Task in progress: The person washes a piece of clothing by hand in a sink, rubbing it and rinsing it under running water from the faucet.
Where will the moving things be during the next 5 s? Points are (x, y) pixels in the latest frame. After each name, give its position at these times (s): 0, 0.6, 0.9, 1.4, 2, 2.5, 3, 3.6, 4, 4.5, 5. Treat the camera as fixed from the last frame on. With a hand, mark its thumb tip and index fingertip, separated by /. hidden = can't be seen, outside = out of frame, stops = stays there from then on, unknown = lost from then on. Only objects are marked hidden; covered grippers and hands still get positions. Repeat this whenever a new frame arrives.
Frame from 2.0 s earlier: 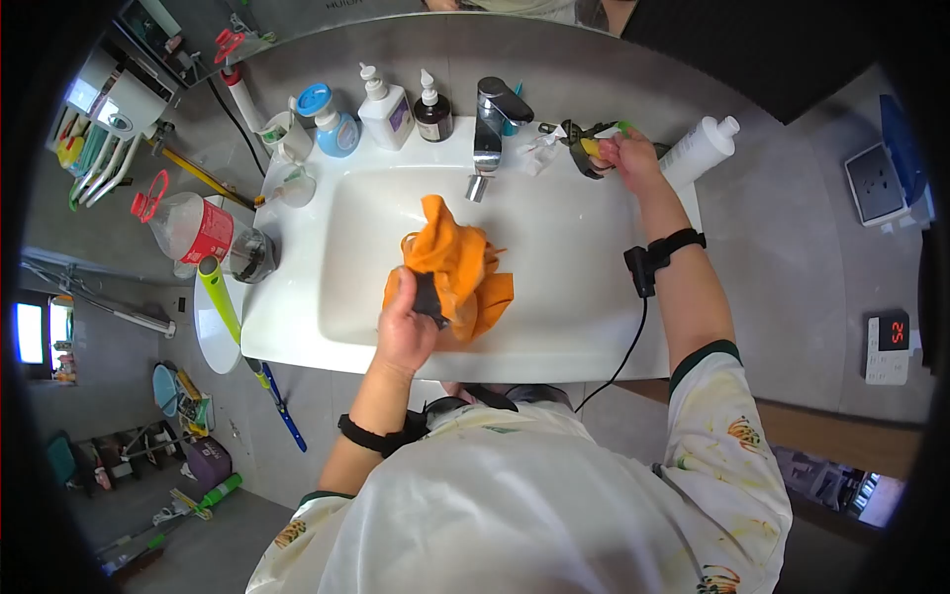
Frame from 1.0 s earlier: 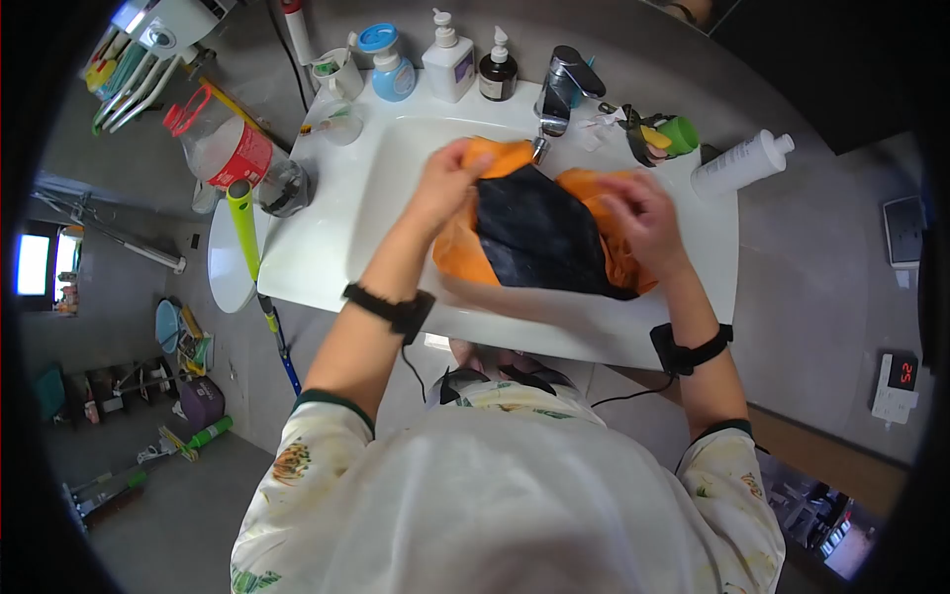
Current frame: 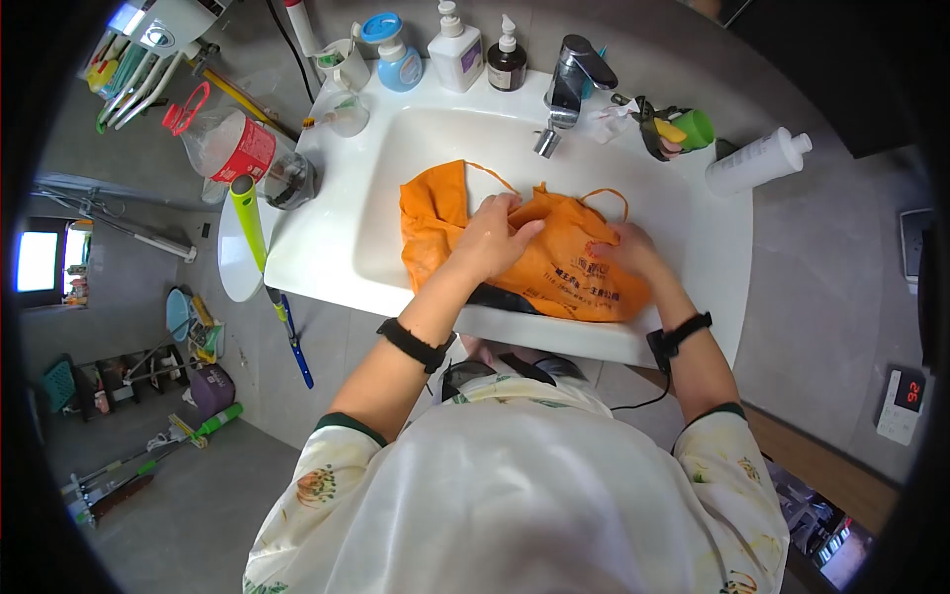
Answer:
orange and black apron: (522, 255) (518, 238) (486, 245) (472, 250) (479, 246) (488, 247) (474, 242) (476, 244) (481, 252) (468, 245) (485, 243)
left hand: (533, 227)/(515, 205) (496, 179)/(517, 181) (506, 212)/(537, 221) (487, 208)/(516, 215) (479, 205)/(506, 211) (448, 218)/(452, 187) (470, 191)/(499, 202) (467, 196)/(491, 200) (485, 207)/(508, 216) (459, 200)/(479, 207) (439, 178)/(456, 197)
right hand: (599, 257)/(604, 243) (591, 204)/(587, 192) (509, 177)/(516, 197) (480, 198)/(485, 195) (486, 190)/(495, 189) (560, 236)/(550, 199) (492, 189)/(505, 188) (461, 235)/(464, 230) (481, 193)/(482, 185) (439, 229)/(451, 227) (514, 177)/(519, 173)

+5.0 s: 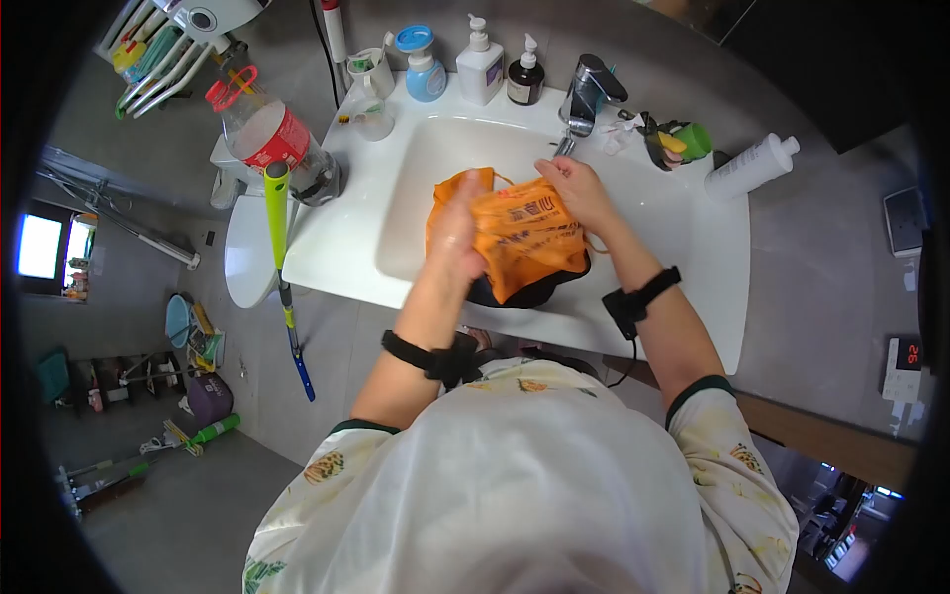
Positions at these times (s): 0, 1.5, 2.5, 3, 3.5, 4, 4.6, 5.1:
orange and black apron: (514, 235) (509, 240) (500, 246) (498, 240) (513, 244) (490, 246) (494, 243) (504, 236)
left hand: (476, 170)/(491, 188) (551, 216)/(549, 193) (506, 202)/(533, 208) (499, 201)/(524, 206) (520, 220)/(510, 215) (499, 195)/(528, 191) (476, 201)/(501, 198) (470, 175)/(503, 179)
right hand: (538, 176)/(541, 174) (565, 138)/(544, 160) (513, 187)/(518, 189) (490, 202)/(498, 215) (544, 176)/(541, 174) (482, 206)/(502, 195) (477, 204)/(489, 217) (548, 155)/(543, 172)

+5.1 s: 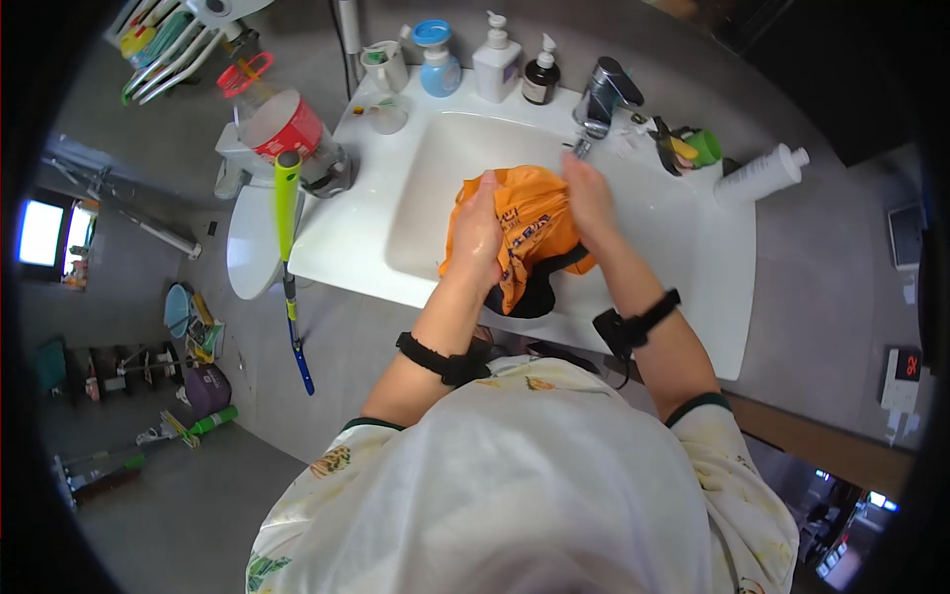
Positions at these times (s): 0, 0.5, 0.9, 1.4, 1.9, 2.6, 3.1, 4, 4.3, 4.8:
orange and black apron: (521, 235) (518, 240) (509, 245) (510, 236) (513, 237) (540, 220) (534, 229) (541, 236) (545, 236) (525, 242)
left hand: (491, 172)/(523, 178) (509, 185)/(540, 188) (502, 185)/(529, 193) (475, 158)/(503, 170) (517, 190)/(540, 198) (509, 220)/(475, 159) (485, 243)/(502, 194) (485, 180)/(511, 194) (496, 184)/(515, 189) (520, 199)/(538, 201)
right hand: (567, 156)/(560, 172) (524, 167)/(533, 182) (512, 175)/(518, 192) (511, 196)/(529, 201) (524, 175)/(533, 184) (626, 127)/(607, 141) (616, 243)/(601, 207) (495, 233)/(511, 225) (513, 198)/(525, 195) (527, 196)/(532, 209)

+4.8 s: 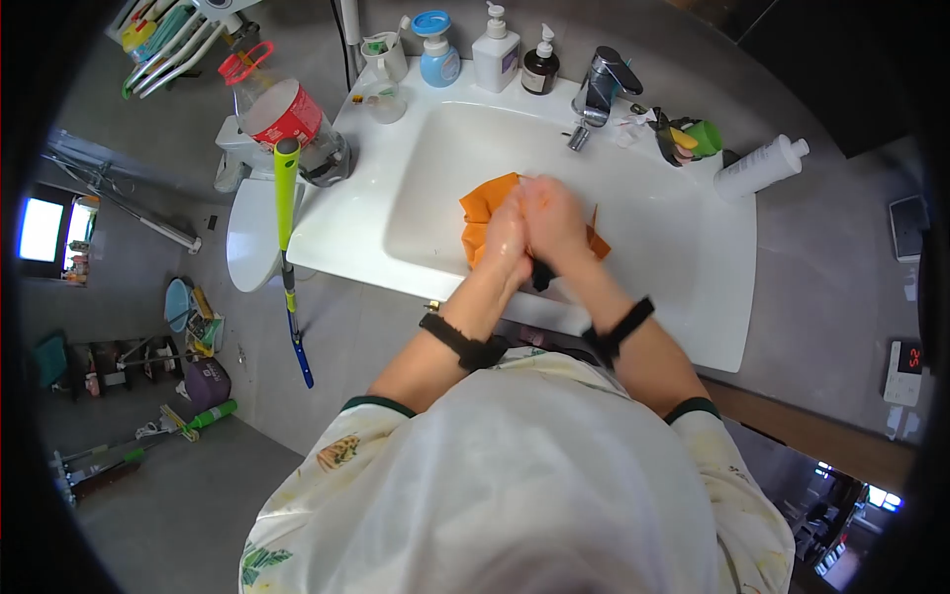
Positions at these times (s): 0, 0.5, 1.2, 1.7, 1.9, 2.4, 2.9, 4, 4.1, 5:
orange and black apron: (522, 227) (534, 227) (533, 206) (551, 232) (550, 225) (545, 206) (558, 198) (548, 216) (533, 202) (561, 232)
left hand: (518, 185)/(537, 187) (523, 174)/(546, 182) (491, 159)/(513, 158) (550, 190)/(570, 196) (523, 184)/(541, 189) (535, 184)/(506, 122) (512, 166)/(527, 168) (512, 161)/(530, 172) (503, 145)/(496, 140) (537, 177)/(564, 181)
right hand: (525, 181)/(530, 195) (549, 159)/(550, 179) (538, 175)/(550, 182) (561, 151)/(559, 171) (511, 192)/(521, 201) (606, 130)/(584, 147) (606, 181)/(601, 182) (543, 143)/(551, 155) (544, 133)/(546, 135) (557, 153)/(568, 154)

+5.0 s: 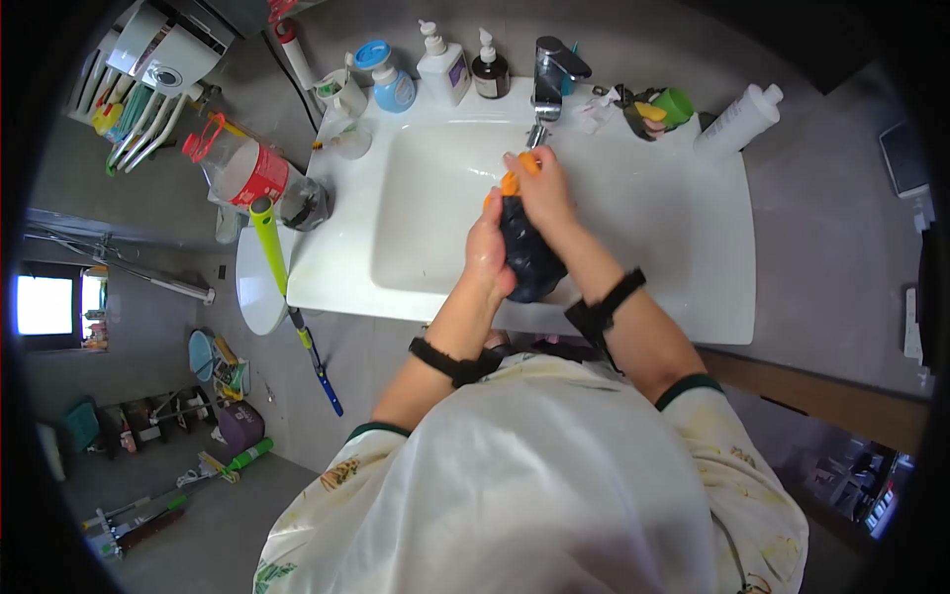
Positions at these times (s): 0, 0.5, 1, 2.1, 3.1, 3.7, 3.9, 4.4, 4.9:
orange and black apron: (528, 238) (516, 234) (524, 260) (476, 239) (506, 242) (512, 245) (506, 232) (495, 246) (501, 244)
left hand: (490, 189)/(521, 186) (482, 206)/(501, 207) (495, 207)/(513, 214) (403, 205)/(407, 201) (450, 197)/(468, 197) (470, 210)/(486, 214) (443, 208)/(461, 209) (432, 215)/(450, 218) (454, 198)/(481, 196)
right hand: (510, 158)/(524, 156) (471, 207)/(492, 184) (486, 188)/(496, 192) (526, 241)/(518, 216) (462, 203)/(475, 204) (490, 172)/(489, 195) (435, 233)/(447, 222) (469, 183)/(477, 193) (468, 186)/(480, 195)

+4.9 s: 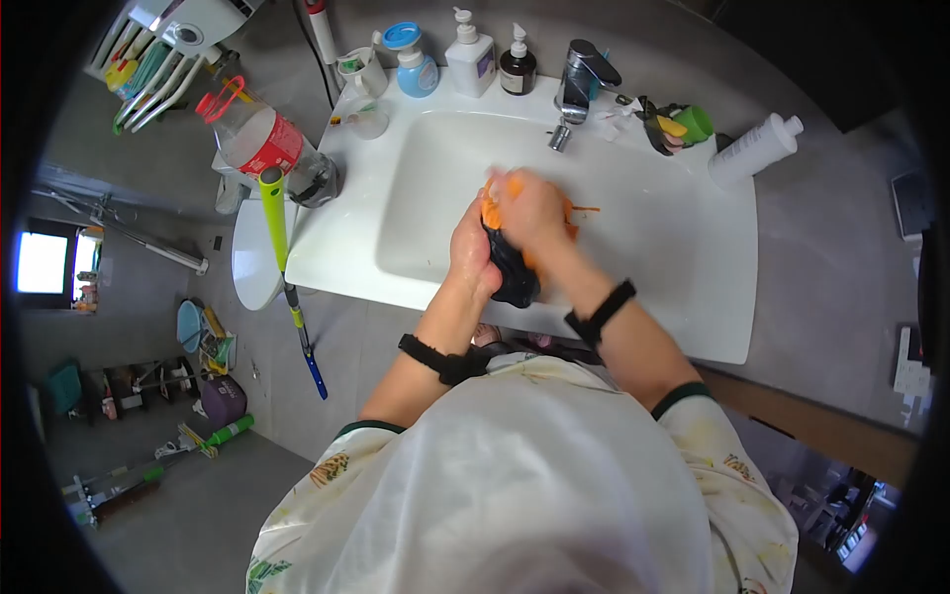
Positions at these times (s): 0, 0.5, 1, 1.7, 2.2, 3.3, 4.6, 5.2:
orange and black apron: (517, 241) (489, 210) (502, 201) (528, 227) (528, 232) (522, 234) (514, 239) (514, 229)
left hand: (474, 189)/(502, 191) (392, 147)/(425, 143) (530, 222)/(530, 185) (503, 201)/(526, 199) (493, 189)/(517, 189) (486, 188)/(508, 187) (485, 194)/(502, 192) (482, 185)/(505, 184)
right hand: (490, 179)/(500, 189) (546, 204)/(547, 181) (550, 200)/(539, 177) (495, 175)/(511, 181) (500, 189)/(520, 177) (498, 185)/(506, 189) (490, 194)/(500, 205) (484, 187)/(495, 190)

